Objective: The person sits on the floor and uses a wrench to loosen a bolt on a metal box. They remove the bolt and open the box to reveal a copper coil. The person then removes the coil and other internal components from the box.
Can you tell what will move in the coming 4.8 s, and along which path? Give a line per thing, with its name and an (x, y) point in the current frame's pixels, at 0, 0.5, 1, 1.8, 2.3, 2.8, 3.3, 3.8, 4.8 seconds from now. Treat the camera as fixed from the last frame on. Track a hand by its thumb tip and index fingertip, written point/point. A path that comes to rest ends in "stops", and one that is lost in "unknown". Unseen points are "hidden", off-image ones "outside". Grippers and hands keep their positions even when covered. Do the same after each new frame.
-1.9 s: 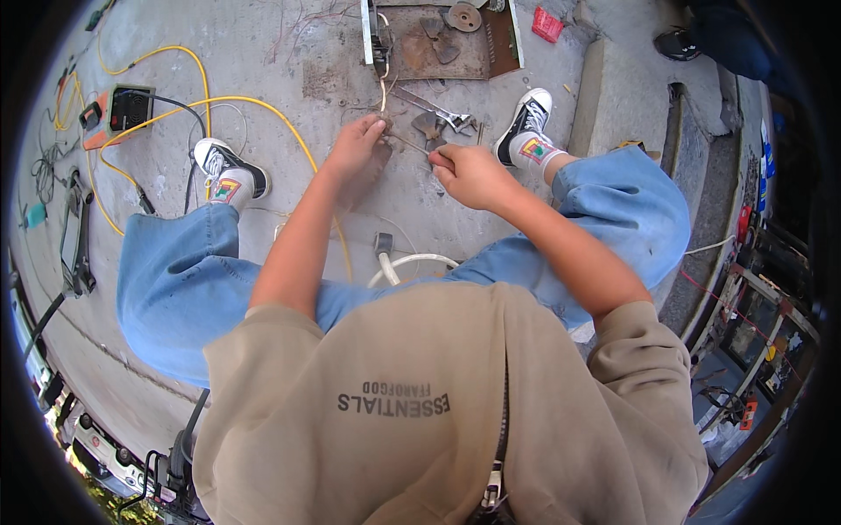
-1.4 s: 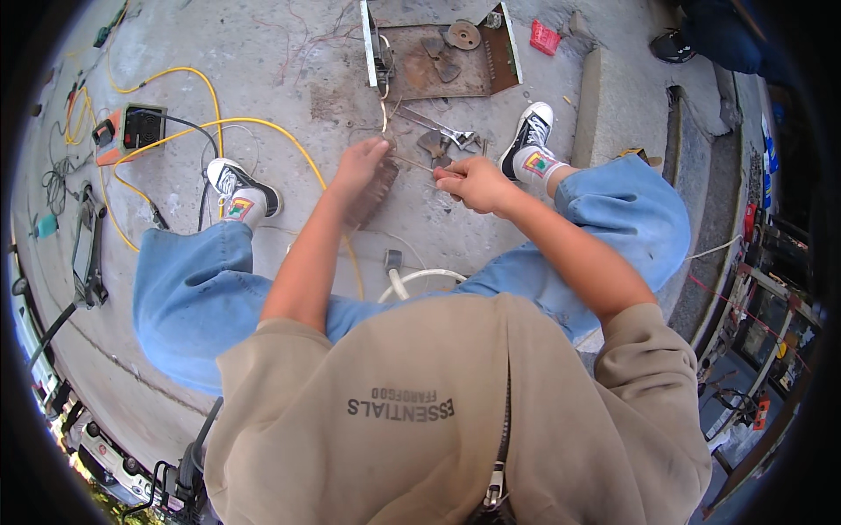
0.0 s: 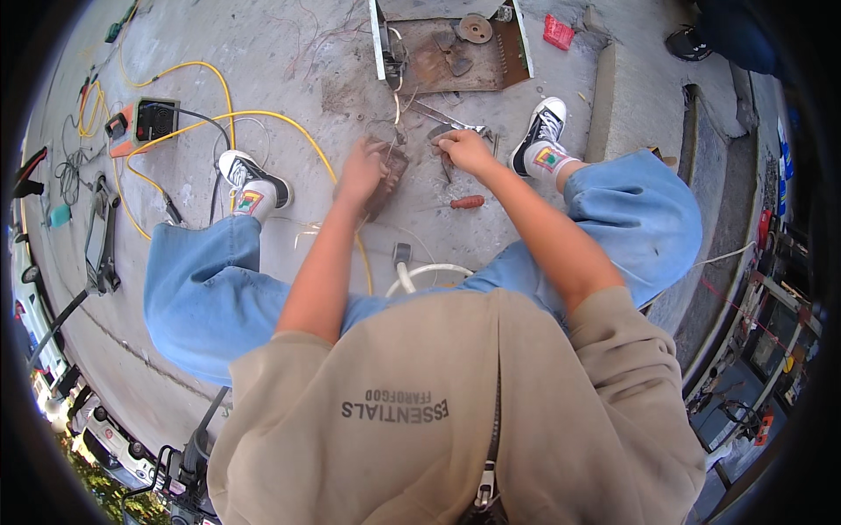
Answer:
toroidal copper coil with wire leads: (381, 180) (372, 178) (373, 178) (381, 171) (384, 175) (373, 169) (372, 174) (369, 167) (367, 163)
rusty open metal box chassis: (452, 50) (452, 50) (452, 50) (448, 56) (444, 65) (425, 51) (438, 73) stops
left hand: (375, 153)/(374, 139) (352, 175)/(340, 171) (363, 176)/(342, 171) (370, 162)/(349, 154) (391, 102)/(362, 102) (351, 66)/(337, 53) (299, 63)/(284, 45) (53, 351)/(23, 283) (373, 402)/(363, 369)
right hand: (436, 143)/(433, 144) (402, 107)/(395, 117) (397, 132)/(398, 136) (417, 95)/(416, 107) (415, 112)/(414, 124) (405, 98)/(400, 106) (397, 108)/(394, 107) (389, 109)/(387, 109) (396, 106)/(390, 110)

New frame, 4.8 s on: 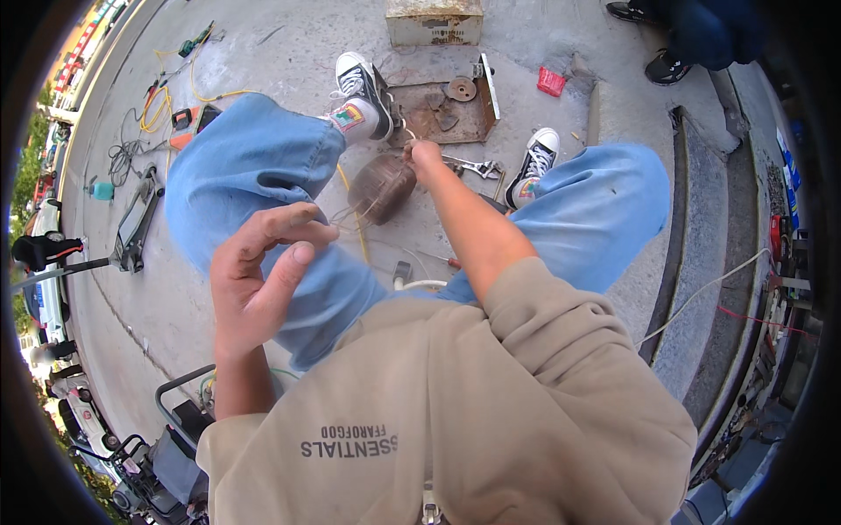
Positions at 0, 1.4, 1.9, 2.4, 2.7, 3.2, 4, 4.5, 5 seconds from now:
toroidal copper coil with wire leads: (382, 186) (385, 186) (389, 185) (382, 189) (391, 191) (385, 192) (404, 188) (392, 188) (403, 194)
left hand: (308, 248)/(310, 211) (417, 276)/(429, 259) (431, 267)/(445, 249) (433, 201)/(442, 192) (377, 141)/(383, 148) (384, 139)/(390, 144) (384, 182)/(389, 185) (365, 212)/(369, 215) (373, 187)/(392, 199)
right hand: (410, 140)/(405, 143) (411, 134)/(410, 145) (406, 133)/(407, 146) (389, 147)/(393, 160) (391, 148)/(391, 162) (395, 161)/(397, 181) (426, 157)/(423, 162) (445, 150)/(433, 159) (422, 211)/(434, 180)

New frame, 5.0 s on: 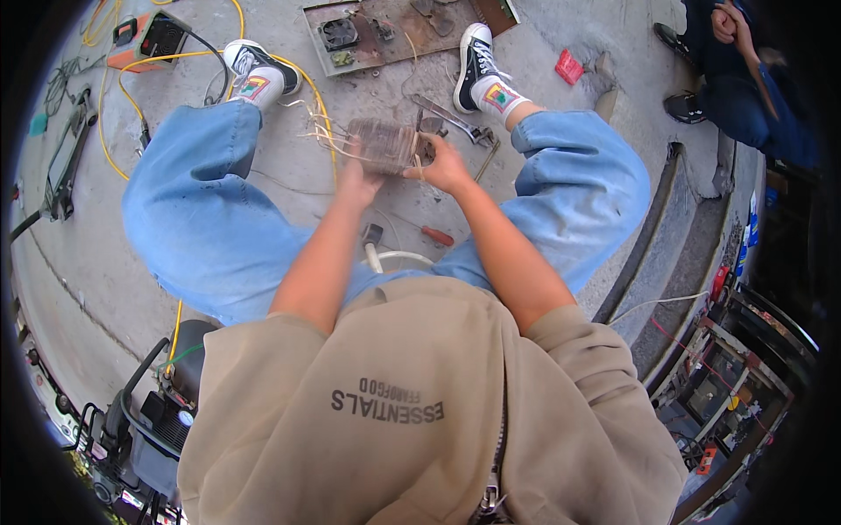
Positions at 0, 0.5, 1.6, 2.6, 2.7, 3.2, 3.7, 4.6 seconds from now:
toroidal copper coil with wire leads: (386, 147) (381, 149) (387, 153) (401, 143) (399, 145) (402, 146) (394, 149) (337, 113)
left hand: (354, 135)/(369, 146) (364, 137)/(375, 143) (349, 131)/(372, 131) (340, 150)/(341, 149) (340, 149)/(339, 144) (382, 141)/(362, 122) (382, 155)/(357, 141) (306, 144)/(291, 140)
right hand: (406, 173)/(424, 138) (398, 175)/(405, 126) (410, 161)/(421, 154) (423, 161)/(429, 158) (421, 162)/(431, 157) (425, 159)/(432, 150) (423, 168)/(432, 151) (383, 139)/(387, 126)

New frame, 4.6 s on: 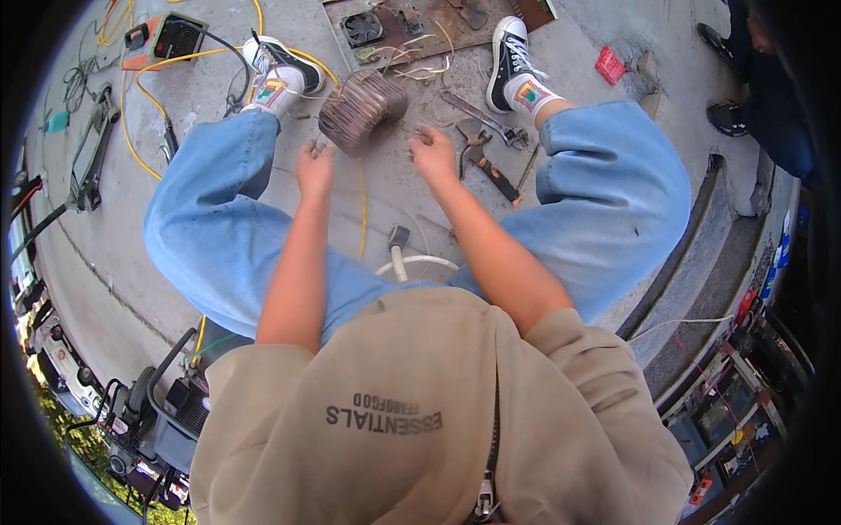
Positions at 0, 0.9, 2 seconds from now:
toroidal copper coil with wire leads: (363, 112) (383, 110) (391, 105)
left hand: (330, 145)/(315, 140) (350, 134)/(356, 139) (355, 131)/(356, 113)
right hand: (410, 141)/(415, 126) (412, 126)/(414, 126) (376, 153)/(373, 149)

